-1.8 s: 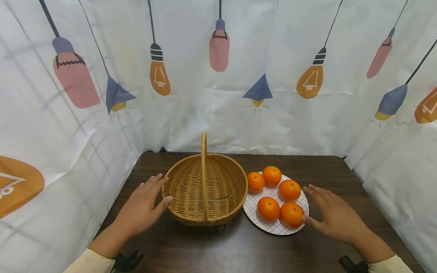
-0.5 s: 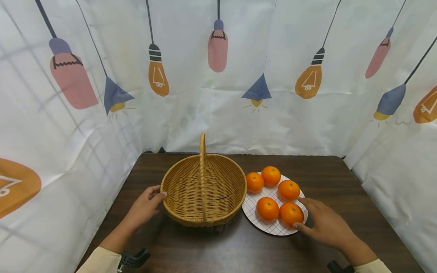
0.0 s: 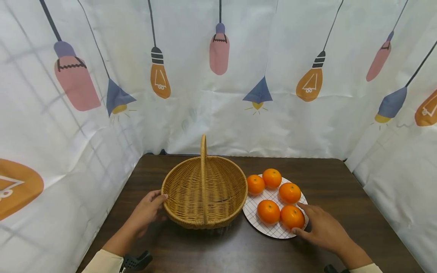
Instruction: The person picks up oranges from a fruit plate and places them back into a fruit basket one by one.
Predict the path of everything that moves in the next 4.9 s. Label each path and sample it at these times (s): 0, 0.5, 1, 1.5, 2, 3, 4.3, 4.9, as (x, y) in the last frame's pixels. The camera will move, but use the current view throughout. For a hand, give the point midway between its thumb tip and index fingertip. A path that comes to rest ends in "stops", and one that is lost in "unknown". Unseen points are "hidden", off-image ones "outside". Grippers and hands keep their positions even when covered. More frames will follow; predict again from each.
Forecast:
orange: (292, 218) (292, 218) (296, 216) (296, 208) (291, 203) (275, 195) (253, 191) (240, 194)
right hand: (290, 220) (289, 223) (293, 220) (293, 211) (289, 206) (274, 197) (251, 190) (237, 190)

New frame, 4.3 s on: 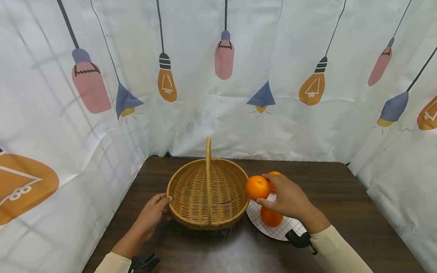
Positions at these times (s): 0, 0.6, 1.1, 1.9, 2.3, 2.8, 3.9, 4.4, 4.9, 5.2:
orange: (257, 188) (245, 189) (239, 191) (203, 200) stops
orange: (272, 216) (272, 216) (272, 216) (272, 216) (272, 216) (272, 216) (272, 213) (271, 213) (273, 211) (272, 205)
right hand: (254, 191) (241, 190) (236, 192) (241, 195) (251, 199) (260, 203) (268, 214) (267, 216) (268, 214) (267, 207)

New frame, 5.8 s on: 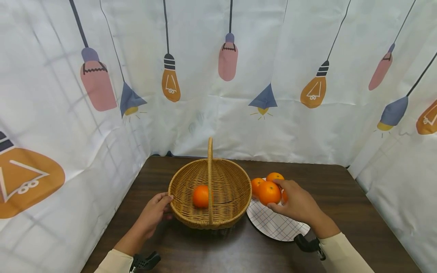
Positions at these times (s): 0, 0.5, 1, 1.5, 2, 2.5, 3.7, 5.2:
orange: (269, 193) (264, 187) (256, 185) (244, 187) (239, 191) (237, 196) (221, 206) (221, 206)
orange: (285, 197) (285, 197) (285, 197) (285, 197) (285, 197) (285, 197) (285, 197) (295, 197)
right hand: (265, 196) (261, 189) (251, 187) (239, 188) (234, 193) (231, 196) (252, 198) (287, 198)

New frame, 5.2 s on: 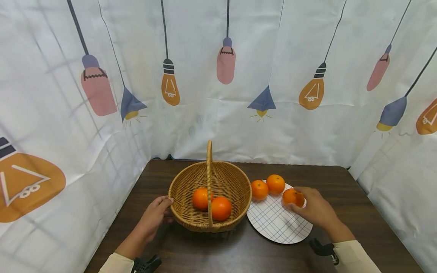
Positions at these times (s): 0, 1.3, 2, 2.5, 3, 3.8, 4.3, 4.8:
orange: (294, 199) (293, 199) (294, 195) (288, 191) (278, 186) (257, 182) (248, 181) (235, 190)
right hand: (286, 200) (289, 200) (290, 197) (283, 191) (273, 187) (252, 182) (243, 182) (236, 183)

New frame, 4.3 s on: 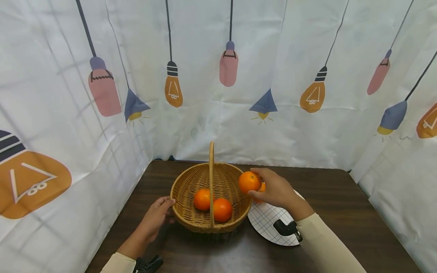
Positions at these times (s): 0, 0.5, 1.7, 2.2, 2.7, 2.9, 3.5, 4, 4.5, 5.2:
orange: (249, 183) (237, 191) (215, 192) stops
orange: (260, 193) (260, 193) (260, 193) (261, 191) (260, 191) (260, 192) (260, 198) (265, 196) (268, 187) (261, 180)
right hand: (244, 183) (237, 184) (256, 191) (252, 192) (251, 192) (251, 194) (252, 200) (258, 196) (261, 188) (255, 181)

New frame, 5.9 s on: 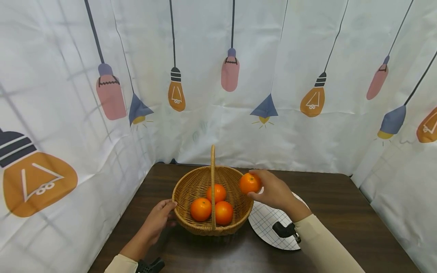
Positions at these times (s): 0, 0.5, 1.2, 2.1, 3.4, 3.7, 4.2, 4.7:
orange: (250, 184) (244, 186) (230, 197) stops
right hand: (244, 184) (236, 187) (234, 188) (256, 189) (274, 189) stops

